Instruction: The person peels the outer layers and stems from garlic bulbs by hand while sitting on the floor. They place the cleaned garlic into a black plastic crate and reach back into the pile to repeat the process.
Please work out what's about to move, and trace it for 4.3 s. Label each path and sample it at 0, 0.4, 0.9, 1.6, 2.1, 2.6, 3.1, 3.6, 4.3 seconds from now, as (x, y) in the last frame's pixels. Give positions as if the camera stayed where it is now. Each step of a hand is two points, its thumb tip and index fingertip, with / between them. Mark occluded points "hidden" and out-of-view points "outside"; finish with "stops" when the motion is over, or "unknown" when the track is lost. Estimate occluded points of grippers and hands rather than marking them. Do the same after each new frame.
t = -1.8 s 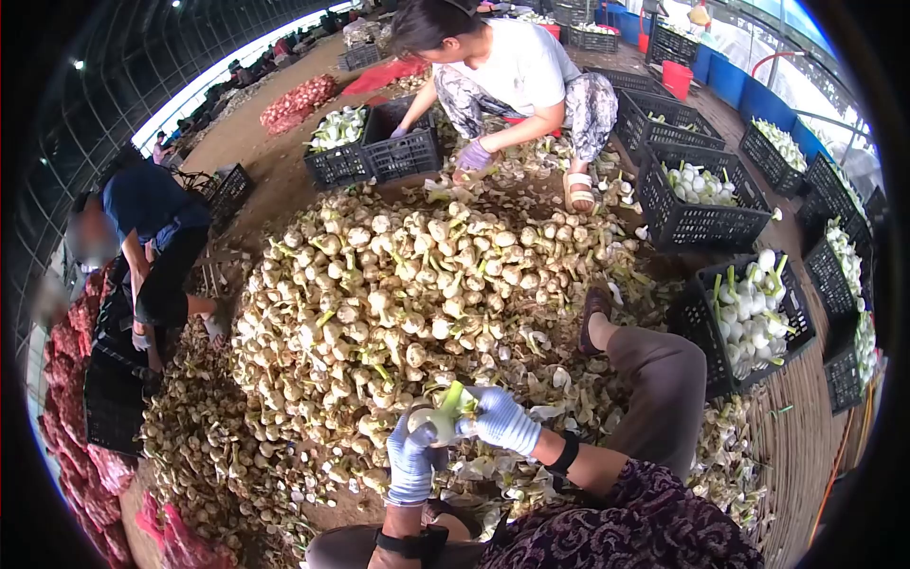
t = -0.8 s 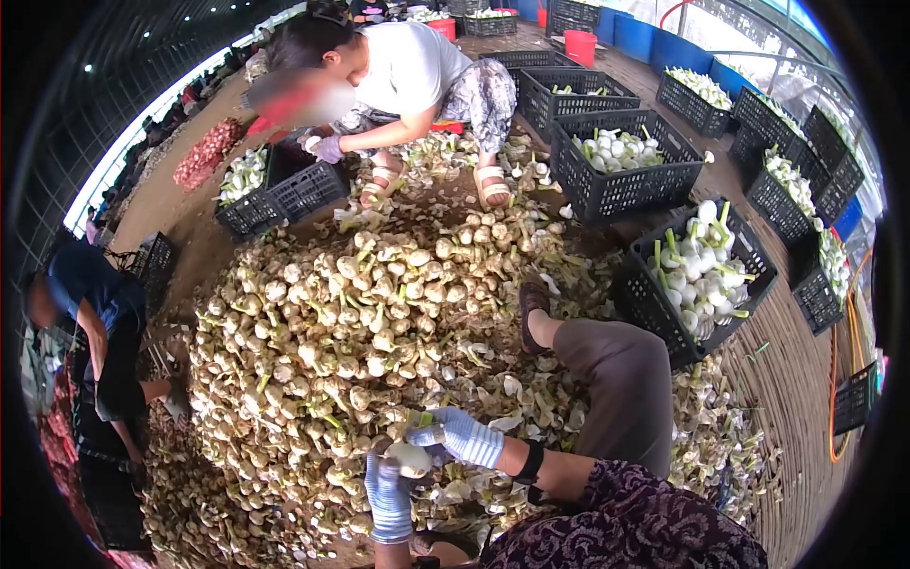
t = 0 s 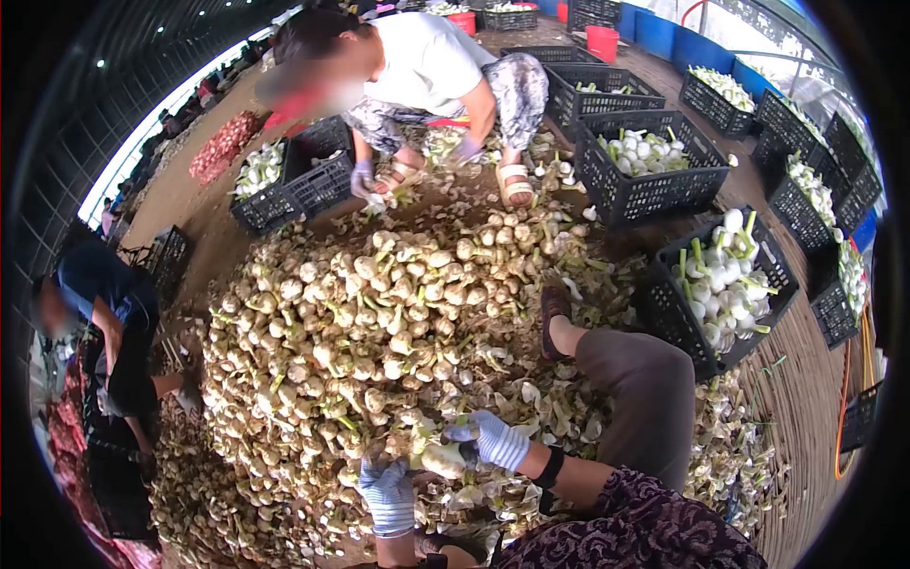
garlic bulb with green stem: (442, 461) (439, 465) (441, 471) (481, 428) hidden hidden hidden hidden hidden
garlic bulb with green stem: hidden hidden hidden hidden hidden (370, 497) (344, 523) (355, 515) (338, 529)
left hand: (394, 466)/(376, 442) (425, 479)/(415, 459) (477, 518)/(483, 505) (453, 492)/(437, 469) (312, 536)/(299, 516) (287, 541)/(284, 530) (350, 537)/(331, 511) (375, 533)/(356, 522) (331, 538)/(332, 514)
right hand: (446, 432)/(442, 438) (444, 433)/(444, 437) (434, 447)/(438, 440) (509, 389)/(502, 390) (591, 303)/(579, 308) (383, 498)/(366, 489) (353, 507)/(347, 502) (358, 507)/(357, 507) (356, 526)/(343, 508)

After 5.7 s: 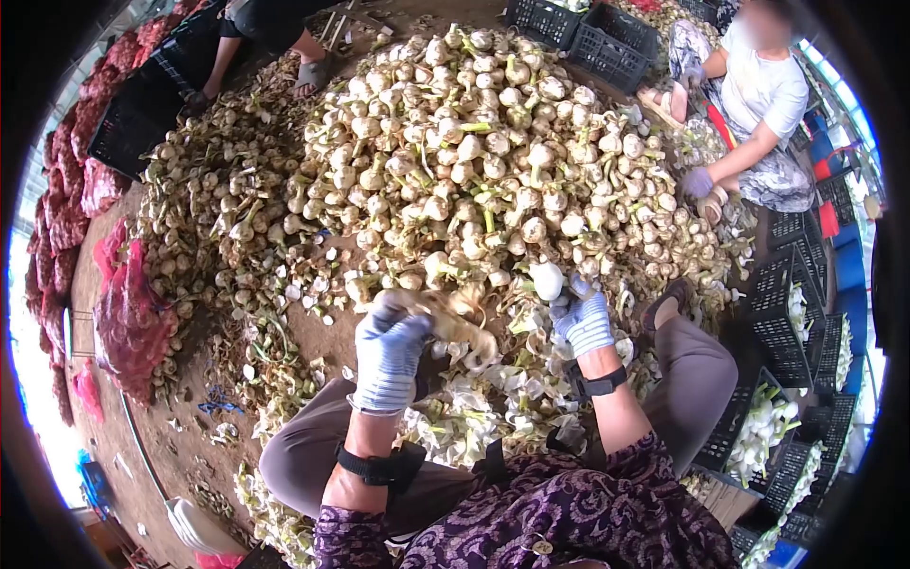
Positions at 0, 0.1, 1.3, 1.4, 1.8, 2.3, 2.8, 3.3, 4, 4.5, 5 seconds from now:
garlic bulb with green stem: (547, 282) (538, 287) (465, 327) (463, 327) (473, 339) (486, 355) (498, 370) (508, 381) (500, 371) hidden hidden
garlic bulb with green stem: hidden hidden hidden hidden (506, 328) (523, 323) (515, 320) (518, 334) (552, 335) (558, 303) (556, 323)
left hand: (427, 325)/(427, 302) (470, 341)/(464, 312) (470, 297)/(471, 284) (467, 297)/(468, 286) (502, 341)/(488, 313) (538, 348)/(510, 294) (520, 332)/(516, 316) (534, 355)/(516, 315) (523, 338)/(518, 323) (539, 403)/(539, 397) (548, 343)/(546, 325)
right hand: (570, 273)/(558, 273) (564, 277)/(552, 279) (515, 344)/(501, 323) (506, 365)/(487, 348) (521, 322)/(518, 324) (556, 307)/(538, 302) (551, 324)/(550, 299) (548, 327)/(545, 305) (582, 322)/(572, 308) (591, 286)/(586, 291) (583, 306)/(583, 305)

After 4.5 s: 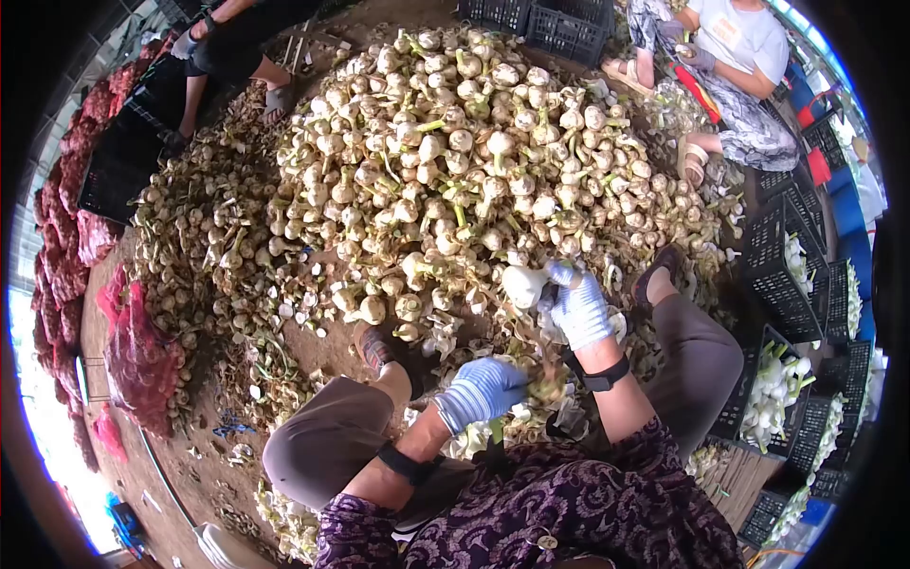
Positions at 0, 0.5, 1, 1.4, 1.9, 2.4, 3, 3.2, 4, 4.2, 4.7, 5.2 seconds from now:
garlic bulb with green stem: hidden hidden hidden (487, 322) (780, 324) hidden hidden hidden hidden hidden hidden hidden
garlic bulb with green stem: (522, 286) (519, 306) (560, 288) (530, 354) (766, 345) hidden hidden hidden hidden hidden hidden hidden
garlic bulb with green stem: hidden hidden hidden hidden hidden hidden hidden (455, 325) (466, 323) (465, 327) (497, 317) (501, 331)
left hand: (517, 389)/(517, 383) (512, 327)/(508, 309) (437, 311)/(436, 305) (473, 292)/(480, 283) (520, 296)/(518, 281) (523, 367)/(522, 343) (466, 344)/(462, 324) (450, 337)/(443, 317) (481, 339)/(460, 308) (456, 324)/(466, 311) (512, 333)/(504, 299) (490, 328)/(513, 334)
right hand: (553, 265)/(550, 270) (544, 286)/(546, 284) (585, 262)/(571, 271) (543, 333)/(537, 306) (771, 335)/(779, 329) (500, 296)/(495, 284) (446, 327)/(441, 312) (460, 323)/(458, 315) (481, 302)/(478, 292) (488, 315)/(487, 300) (514, 307)/(505, 299) (522, 332)/(507, 312)

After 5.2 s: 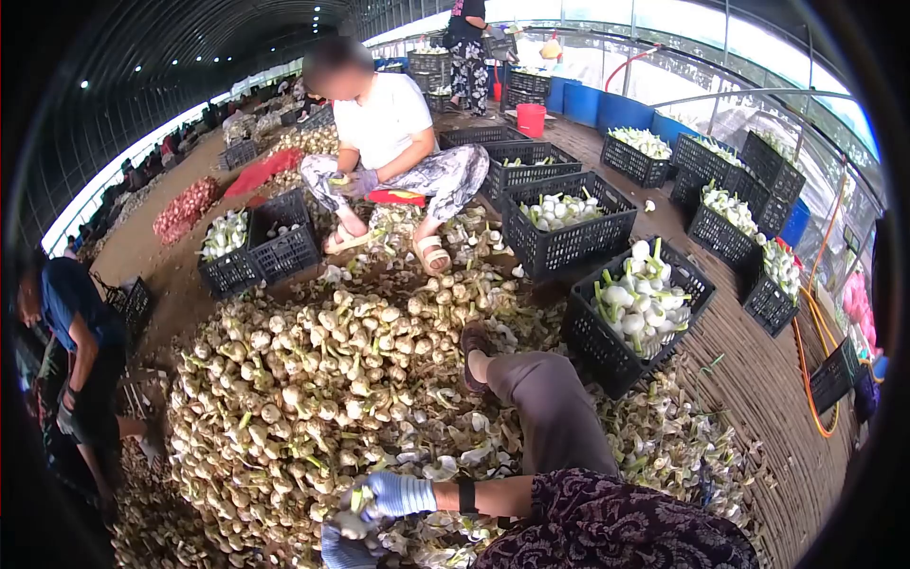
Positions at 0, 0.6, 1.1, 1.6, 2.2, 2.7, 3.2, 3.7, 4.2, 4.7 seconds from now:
garlic bulb with green stem: (350, 523) (343, 520) (340, 516) (359, 519) (360, 487) (347, 498) (350, 510) (347, 545) (308, 567) hidden
left hand: (335, 529)/(354, 521) (359, 523)/(330, 507) (325, 524)/(343, 510) (331, 524)/(317, 518) (352, 525)/(365, 525) (322, 540)/(320, 534) (362, 528)/(361, 530) (321, 540)/(326, 531) (294, 558)/(290, 550) (358, 520)/(330, 510)
right hand: (367, 513)/(350, 509) (369, 506)/(365, 509) (365, 498)/(350, 485) (356, 494)/(356, 495) (360, 464)/(358, 467) (353, 482)/(347, 491) (352, 500)/(352, 499) (348, 504)/(348, 510) (348, 528)/(341, 525) (340, 492)/(345, 499)

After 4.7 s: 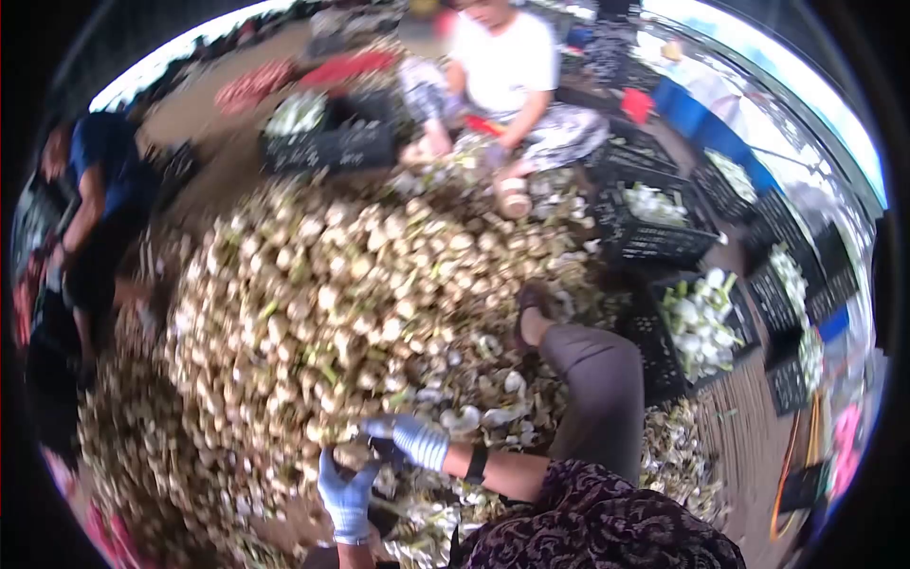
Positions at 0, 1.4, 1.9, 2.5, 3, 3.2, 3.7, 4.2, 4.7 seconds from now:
garlic bulb with green stem: hidden hidden (383, 495) (365, 495) (398, 489) (397, 483) (392, 482) (390, 481) (403, 488)
garlic bulb with green stem: (348, 452) (371, 453) (362, 458) (416, 437) (414, 421) (403, 438) (401, 439) (400, 442) (401, 417)
left hand: (379, 464)/(347, 443) (401, 470)/(361, 433) (374, 471)/(376, 450) (358, 475)/(345, 453) (400, 460)/(396, 446) (394, 449)/(397, 439) (388, 448)/(390, 440) (388, 447)/(393, 448) (399, 457)/(402, 458)
right hand: (365, 425)/(364, 432) (412, 445)/(395, 429) (412, 416)/(401, 387) (430, 401)/(425, 405) (437, 408)/(429, 399) (426, 438)/(417, 427) (423, 449)/(410, 439) (421, 455)/(404, 450) (427, 411)/(422, 398)

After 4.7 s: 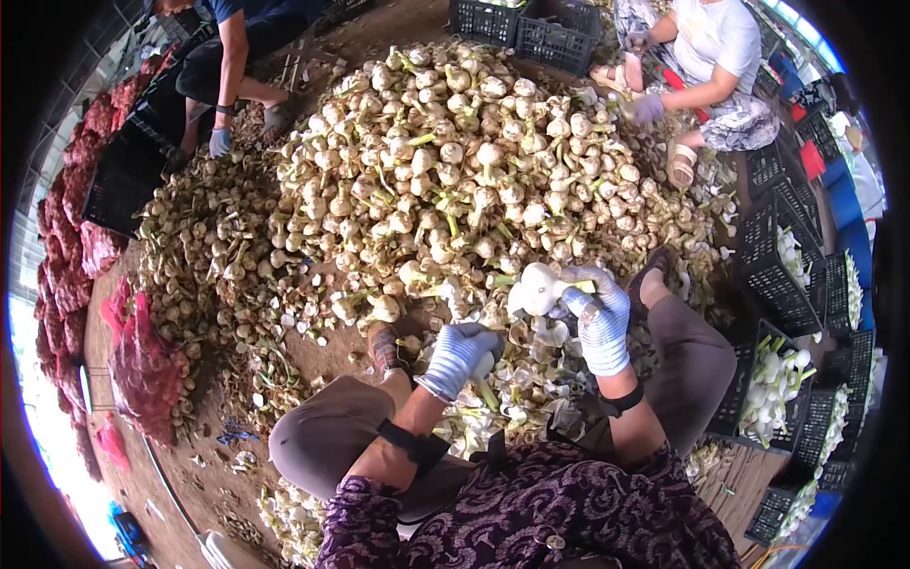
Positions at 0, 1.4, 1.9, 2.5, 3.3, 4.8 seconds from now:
garlic bulb with green stem: (482, 364) (621, 304) hidden hidden hidden hidden
garlic bulb with green stem: (537, 289) (612, 348) hidden hidden hidden hidden
garlic bulb with green stem: (411, 273) hidden hidden (392, 263) hidden (357, 320)
left hand: (498, 332)/(498, 334) (532, 280)/(539, 290) (479, 267)/(482, 257) (344, 280)/(347, 267) (457, 313)/(445, 274) (439, 311)/(433, 283)
right hand: (566, 297)/(568, 282) (631, 330)/(635, 314) (787, 302)/(792, 290) (424, 272)/(419, 266) (485, 257)/(452, 264) (459, 304)/(447, 282)

